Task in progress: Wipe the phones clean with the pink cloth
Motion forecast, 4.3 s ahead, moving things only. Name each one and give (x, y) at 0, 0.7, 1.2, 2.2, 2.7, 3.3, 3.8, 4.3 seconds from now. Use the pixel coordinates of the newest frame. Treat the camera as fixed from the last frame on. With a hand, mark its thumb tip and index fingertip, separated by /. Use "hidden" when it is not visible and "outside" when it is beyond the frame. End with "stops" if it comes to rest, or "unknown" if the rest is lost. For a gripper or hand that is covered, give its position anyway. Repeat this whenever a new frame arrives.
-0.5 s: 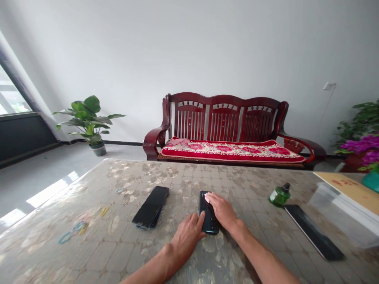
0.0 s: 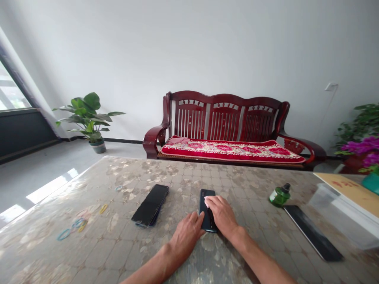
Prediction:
right hand: (209, 205)/(203, 201) (207, 203)/(201, 199) (210, 192)/(204, 193) (210, 193)/(207, 192) (209, 193)/(206, 195) (207, 199)/(206, 202) (210, 200)/(206, 201) (210, 199)/(206, 200)

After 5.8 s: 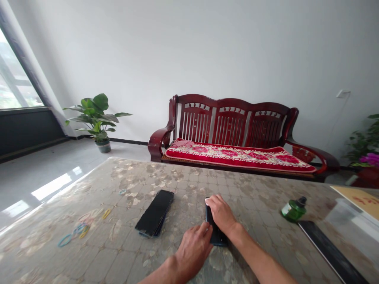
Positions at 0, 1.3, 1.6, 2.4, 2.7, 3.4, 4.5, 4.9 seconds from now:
small pink cloth: (207, 201) (216, 212) (214, 204) (208, 205) (212, 211) (215, 218) (215, 218) (224, 211)
left hand: (209, 245)/(213, 236) (209, 244)/(213, 233) (209, 243)/(213, 235) (209, 244)/(212, 235) (209, 245)/(212, 235) (208, 243)/(212, 234) (212, 210)/(221, 209) (199, 218)/(210, 200)
right hand: (210, 204)/(204, 205) (220, 216)/(212, 215) (218, 207)/(211, 207) (212, 207)/(206, 210) (216, 211)/(210, 215) (220, 222)/(212, 221) (218, 221)/(212, 220) (228, 212)/(221, 211)

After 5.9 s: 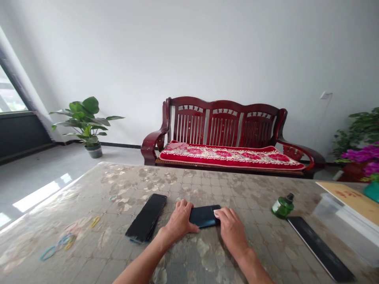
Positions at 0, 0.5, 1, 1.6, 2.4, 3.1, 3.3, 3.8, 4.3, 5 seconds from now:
small pink cloth: (217, 213) (211, 212) (203, 217) (218, 205) (219, 206) (210, 208) (211, 211) hidden hidden (225, 206)
left hand: (196, 231)/(193, 210) (193, 231)/(193, 210) (193, 231)/(192, 211) (192, 223)/(194, 211) (193, 218)/(195, 207) (193, 219)/(197, 209) (193, 219)/(198, 210) (195, 219)/(199, 213) (194, 218)/(196, 215) (201, 216)/(201, 215)
right hand: (220, 216)/(214, 215) (215, 215)/(209, 215) (206, 217)/(200, 220) (222, 207)/(215, 205) (223, 209)/(215, 206) (213, 211)/(208, 209) (213, 213)/(209, 209) (221, 215)/(211, 207) (224, 211)/(215, 204) (226, 208)/(222, 202)

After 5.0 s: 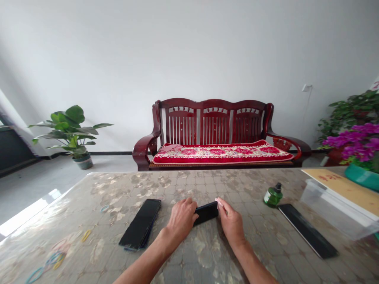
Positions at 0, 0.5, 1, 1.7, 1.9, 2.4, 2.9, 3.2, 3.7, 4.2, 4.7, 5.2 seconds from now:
dark blue smartphone: (201, 215) (202, 213) (199, 208) (202, 205) (200, 204) (193, 210) (179, 214) (185, 219) (192, 219) stops
small pink cloth: (219, 203) (217, 207) (216, 200) (214, 203) (212, 201) (205, 203) hidden hidden hidden hidden hidden (212, 200)
left hand: (195, 215)/(195, 214) (208, 209)/(208, 209) (204, 204)/(205, 203) (199, 199)/(198, 197) (197, 199)/(195, 196) (189, 204)/(185, 201) (174, 208)/(170, 213) (177, 217)/(174, 223) (183, 224)/(183, 224) (182, 221)/(183, 223) (182, 222)/(183, 223) (182, 220)/(183, 215)
right hand: (220, 204)/(216, 199) (219, 208)/(214, 203) (220, 204)/(215, 197) (212, 204)/(211, 198) (212, 203)/(210, 197) (203, 203)/(199, 197) (190, 210)/(182, 202) (205, 212)/(195, 205) (192, 220)/(184, 214) (211, 209)/(204, 201) (193, 219)/(184, 213) (216, 203)/(212, 197)

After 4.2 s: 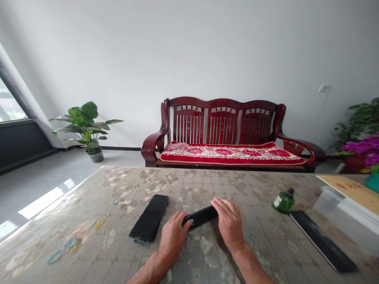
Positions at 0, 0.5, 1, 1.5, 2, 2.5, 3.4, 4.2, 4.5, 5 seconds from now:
dark blue smartphone: (200, 217) (201, 216) (200, 216) (200, 220) (206, 223) (209, 225) (212, 225) stops
small pink cloth: hidden hidden (220, 200) (217, 204) (212, 203) (211, 203) (214, 200) (209, 205) (211, 207) (209, 201)
left hand: (190, 219)/(190, 221) (190, 220)/(190, 221) (189, 218)/(190, 213) (191, 224)/(194, 213) (196, 242)/(205, 228) (202, 250)/(207, 232) (208, 255)/(209, 235) (208, 252)/(211, 238) (208, 253)/(212, 239) (208, 252)/(212, 241)
right hand: (220, 209)/(212, 201) (201, 218)/(192, 210) (223, 204)/(219, 197) (220, 206)/(215, 199) (217, 205)/(211, 199) (216, 206)/(210, 200) (216, 202)/(212, 198) (212, 206)/(207, 204) (216, 211)/(208, 210) (213, 203)/(207, 203)

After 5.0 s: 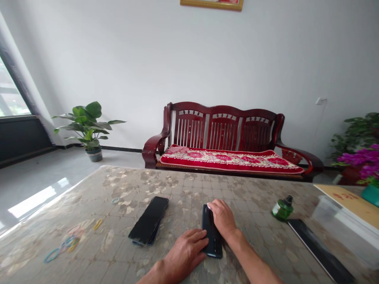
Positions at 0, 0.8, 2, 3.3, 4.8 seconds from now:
small pink cloth: (209, 205) (204, 216) (205, 210) (210, 207) (203, 215)
right hand: (213, 207)/(207, 207) (208, 217)/(202, 220) (209, 212)/(204, 215) (214, 209)/(209, 211) (206, 215)/(201, 220)

